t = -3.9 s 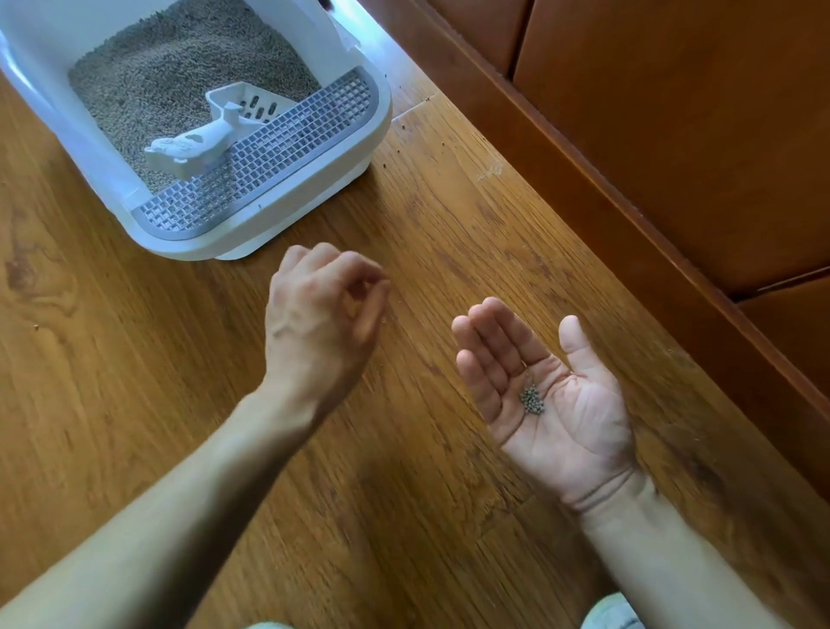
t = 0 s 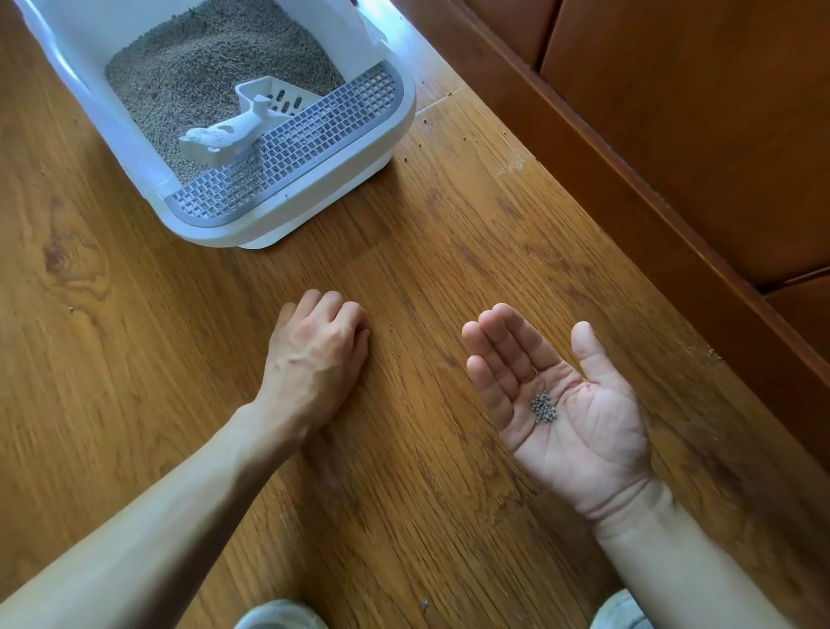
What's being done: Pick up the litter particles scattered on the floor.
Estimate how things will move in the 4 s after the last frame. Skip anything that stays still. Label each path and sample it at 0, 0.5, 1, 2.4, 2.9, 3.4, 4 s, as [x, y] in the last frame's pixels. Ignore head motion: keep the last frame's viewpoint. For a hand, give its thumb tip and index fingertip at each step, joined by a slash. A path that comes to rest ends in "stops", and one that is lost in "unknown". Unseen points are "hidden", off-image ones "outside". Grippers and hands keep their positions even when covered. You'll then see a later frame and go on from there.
left hand: [358, 326]/[348, 328] [530, 364]/[512, 371] [433, 318]/[434, 324] [365, 347]/[357, 348] unknown

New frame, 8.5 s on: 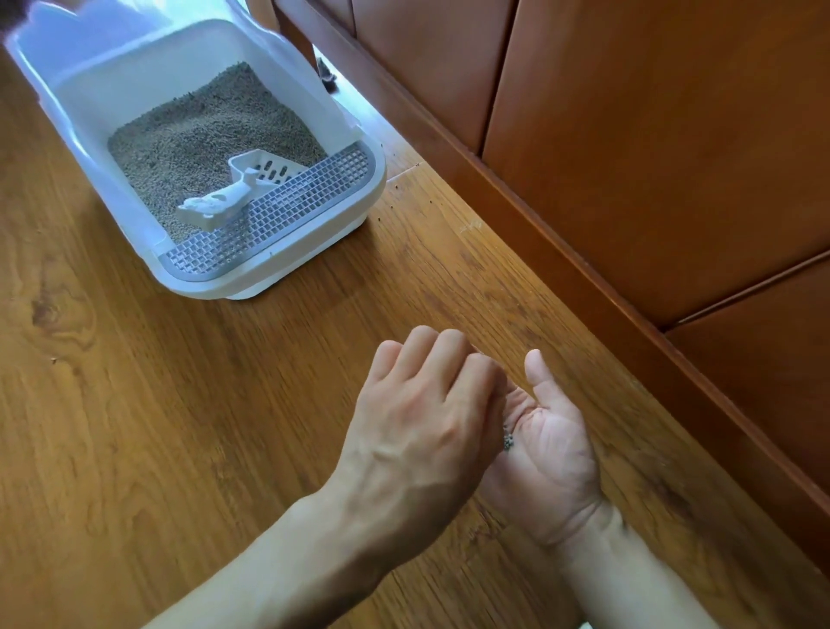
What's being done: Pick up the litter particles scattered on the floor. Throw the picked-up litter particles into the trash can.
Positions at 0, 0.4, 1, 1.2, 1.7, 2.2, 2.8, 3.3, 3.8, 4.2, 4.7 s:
left hand: [491, 380]/[474, 382] [529, 393]/[504, 401] [454, 357]/[435, 361] [386, 325]/[381, 335] [357, 318]/[353, 332] [367, 295]/[351, 306] unknown

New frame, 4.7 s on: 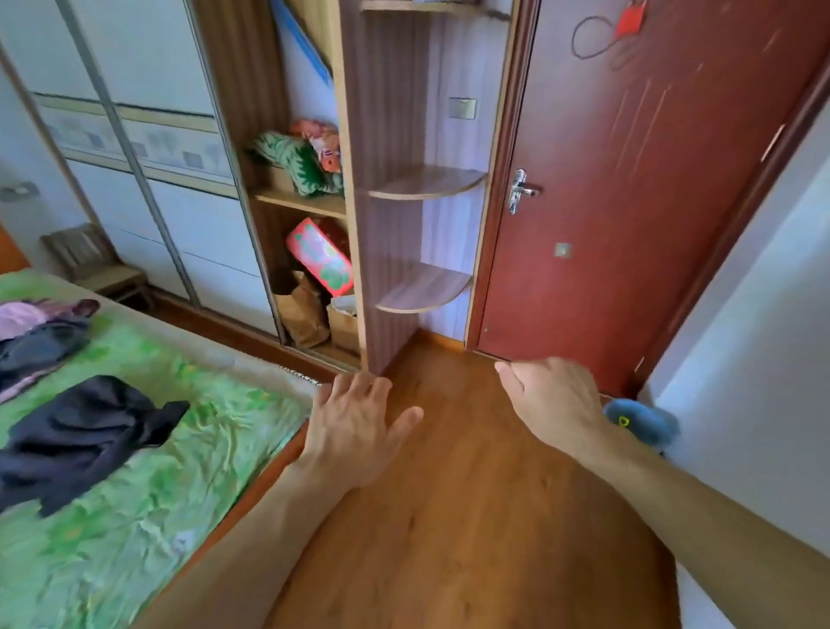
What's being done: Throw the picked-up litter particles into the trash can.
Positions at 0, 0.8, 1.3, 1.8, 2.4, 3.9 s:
left hand: [419, 407]/[392, 386] [588, 293]/[571, 291] [642, 287]/[626, 287] [674, 296]/[662, 296] [651, 350]/[638, 359] [637, 392]/[628, 393]
right hand: [502, 366]/[537, 395] [664, 345]/[671, 322] [725, 309]/[730, 323] [726, 309]/[735, 311] [669, 361]/[669, 374] [648, 412]/[654, 418]

